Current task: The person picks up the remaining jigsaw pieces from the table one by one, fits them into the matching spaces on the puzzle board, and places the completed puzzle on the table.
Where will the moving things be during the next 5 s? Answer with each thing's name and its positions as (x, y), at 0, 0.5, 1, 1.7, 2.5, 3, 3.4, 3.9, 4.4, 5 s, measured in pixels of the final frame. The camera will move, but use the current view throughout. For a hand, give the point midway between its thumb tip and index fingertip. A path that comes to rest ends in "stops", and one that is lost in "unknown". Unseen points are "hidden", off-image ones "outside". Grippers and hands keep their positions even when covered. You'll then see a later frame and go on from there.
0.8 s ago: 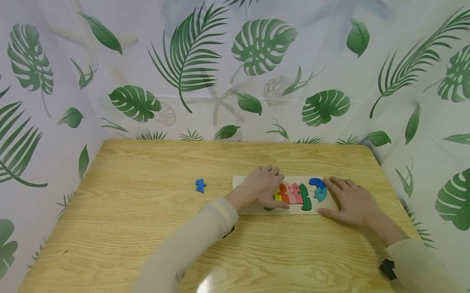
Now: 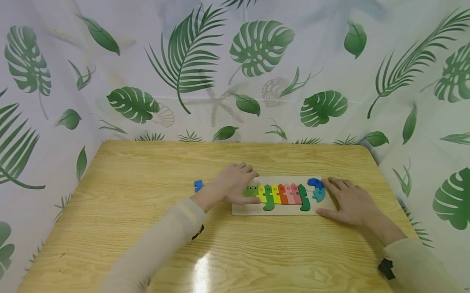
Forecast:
left hand: (265, 184) (248, 183) (231, 181) (215, 185) (210, 185) (207, 185) (207, 187) (208, 190) (210, 188) (215, 184)

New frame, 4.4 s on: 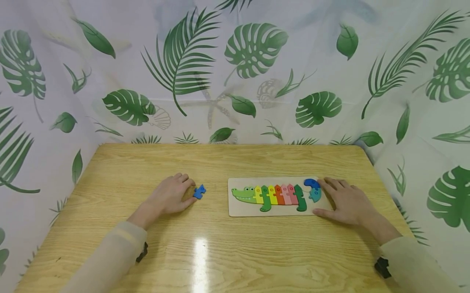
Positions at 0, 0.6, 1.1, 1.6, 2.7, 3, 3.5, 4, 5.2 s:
small blue jigsaw piece: (199, 192) (199, 191) (200, 190) (199, 191) (203, 189) (211, 189) (230, 187) (246, 190) (275, 192)
left hand: (206, 189) (212, 185) (213, 185) (212, 186) (215, 185) (222, 184) (239, 184) (253, 186) (278, 188)

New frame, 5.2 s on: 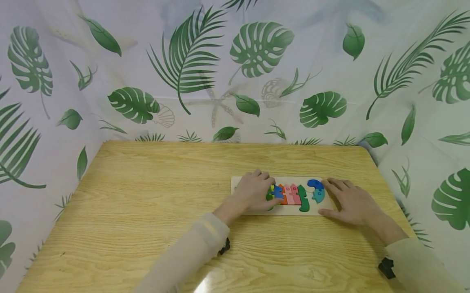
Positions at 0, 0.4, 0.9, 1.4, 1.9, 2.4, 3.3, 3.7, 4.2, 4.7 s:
small blue jigsaw piece: (278, 192) (285, 192) (291, 193) (297, 193) (302, 193) (306, 194) (309, 194) stops
left hand: (281, 188) (288, 189) (293, 189) (299, 190) (304, 189) (308, 188) (311, 188) stops

